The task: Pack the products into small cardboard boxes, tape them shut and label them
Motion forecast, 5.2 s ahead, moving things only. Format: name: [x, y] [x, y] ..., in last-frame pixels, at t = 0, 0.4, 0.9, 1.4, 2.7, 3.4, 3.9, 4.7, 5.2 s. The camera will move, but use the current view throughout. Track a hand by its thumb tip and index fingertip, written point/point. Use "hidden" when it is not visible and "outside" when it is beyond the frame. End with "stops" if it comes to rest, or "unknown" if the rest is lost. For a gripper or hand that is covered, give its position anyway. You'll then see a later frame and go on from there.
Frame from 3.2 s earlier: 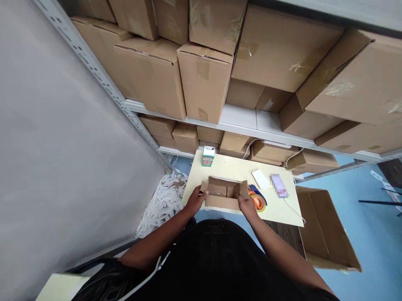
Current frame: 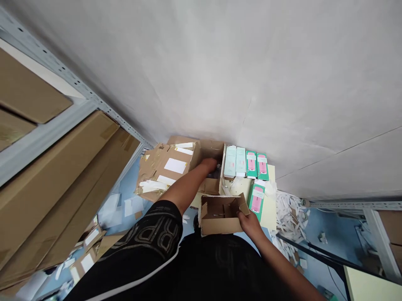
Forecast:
small brown cardboard box: [222, 214] [227, 227] [207, 235] [192, 257] outside outside outside stops
large wad of white paper scraps: [217, 167] [210, 166] [204, 169] [211, 230] outside outside outside hidden hidden
left hand: [220, 167]/[219, 166] [204, 168]/[203, 164] [194, 176]/[193, 174] [201, 224]/[197, 220] outside outside outside outside outside
right hand: [239, 211]/[237, 213] [239, 210]/[236, 209] [233, 217]/[232, 215] [228, 231]/[227, 224] outside outside outside outside outside

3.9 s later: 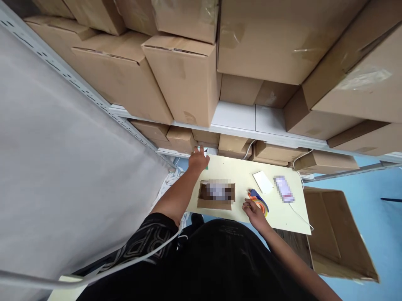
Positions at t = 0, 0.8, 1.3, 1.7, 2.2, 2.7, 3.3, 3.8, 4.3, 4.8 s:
small brown cardboard box: [216, 195] [216, 195] [216, 195] [208, 207] [210, 207] [210, 207] [214, 204] [217, 201] [216, 197] [217, 195]
green and white product carton: [203, 153] [221, 195] [220, 198] [220, 193] stops
left hand: [208, 156]/[202, 147] [204, 196]/[203, 186] [204, 194]/[204, 186] [206, 190]/[202, 185] [206, 199]/[204, 186] [206, 201]/[203, 184] [214, 205]/[217, 186] [216, 203]/[218, 188] [215, 201]/[222, 183] [216, 202]/[222, 184]
right hand: [244, 206]/[243, 200] [234, 196]/[232, 197] [231, 197]/[234, 202] [232, 192]/[234, 195] [231, 190]/[232, 194] [229, 191]/[233, 190] [227, 203]/[232, 186] [231, 200]/[233, 186] [232, 199]/[233, 186] [235, 199]/[232, 190]

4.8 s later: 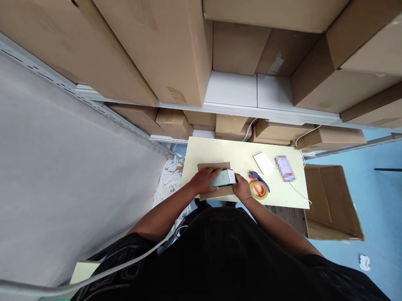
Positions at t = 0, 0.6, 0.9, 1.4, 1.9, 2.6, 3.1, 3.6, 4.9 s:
small brown cardboard box: [216, 185] [217, 184] [219, 186] [217, 186] [217, 184] [212, 189] [209, 189] [208, 190] [217, 189]
green and white product carton: [222, 178] [222, 178] [223, 175] [223, 178] [222, 177] [217, 184] [214, 184] stops
left hand: [216, 188]/[221, 170] [215, 190]/[220, 172] [217, 186]/[221, 166] [216, 188]/[221, 170] [215, 187]/[221, 170] [214, 192]/[214, 175] [210, 194]/[211, 177] [202, 191]/[196, 170] [206, 189]/[206, 176]
right hand: [236, 183]/[232, 175] [235, 180]/[231, 177] [236, 182]/[233, 178] [236, 181]/[232, 176] [237, 181]/[232, 172] [231, 191]/[228, 173] [222, 192]/[217, 175] [231, 194]/[230, 179] [216, 189]/[206, 183]

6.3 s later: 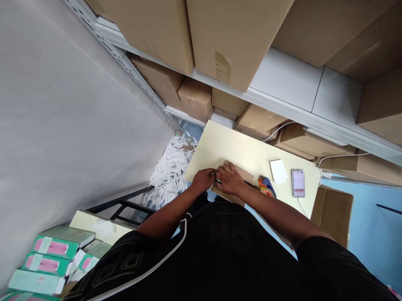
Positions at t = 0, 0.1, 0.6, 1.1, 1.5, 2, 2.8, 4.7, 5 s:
small brown cardboard box: [234, 186] [234, 185] [234, 186] [235, 187] [234, 185] [235, 187] [159, 293] outside outside
green and white product carton: [220, 178] [219, 179] [237, 183] [235, 184] [233, 183] [234, 186] [153, 293] outside outside
left hand: [213, 176]/[218, 172] [213, 177]/[218, 173] [215, 179]/[218, 174] [218, 177]/[217, 170] [217, 179]/[216, 174] [217, 185]/[214, 183] outside outside outside
right hand: [214, 184]/[214, 175] [213, 184]/[214, 173] [224, 183]/[219, 175] [251, 187]/[251, 182] [245, 190]/[246, 192] [250, 190]/[249, 191] [172, 260]/[176, 250] outside outside

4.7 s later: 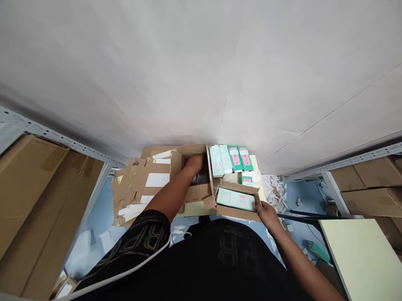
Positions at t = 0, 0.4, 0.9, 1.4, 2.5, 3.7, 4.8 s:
small brown cardboard box: [237, 203] [239, 201] [263, 211] [349, 246] [397, 268] outside outside
green and white product carton: [236, 200] [238, 200] [264, 210] [350, 244] [398, 268] hidden hidden
small wad of white paper scraps: hidden [228, 178] [260, 201] [347, 237] [392, 255] hidden hidden
left hand: [203, 160]/[203, 159] [226, 183]/[232, 172] [265, 209]/[270, 199] [334, 227]/[318, 213] [381, 251]/[378, 243] [392, 254]/[390, 253] [395, 262]/[397, 263]
right hand: [257, 205]/[255, 209] [260, 207]/[258, 212] [284, 223]/[282, 228] unknown

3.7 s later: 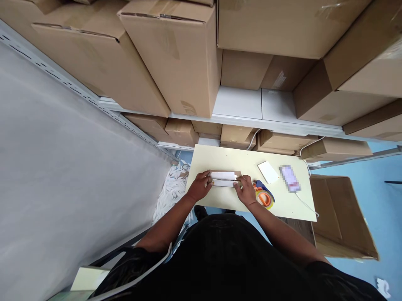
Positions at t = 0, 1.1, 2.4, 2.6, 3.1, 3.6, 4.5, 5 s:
small brown cardboard box: [224, 179] [226, 179] [217, 186] [217, 186] [219, 185] [220, 185] [221, 186] [222, 182]
blue and orange tape dispenser: [264, 195] [260, 194] [226, 177] [225, 177] [224, 178] [225, 179] [224, 177] [232, 180]
left hand: [212, 184]/[213, 180] [218, 182]/[219, 181] [212, 169]/[218, 174] [212, 171]/[217, 174] [211, 172]/[213, 176] unknown
right hand: [236, 183]/[237, 179] [262, 195]/[262, 187] [234, 184]/[231, 171] [233, 184]/[230, 171] [231, 184]/[228, 173] [233, 184]/[230, 172] [232, 183]/[229, 169] [240, 187]/[236, 172]

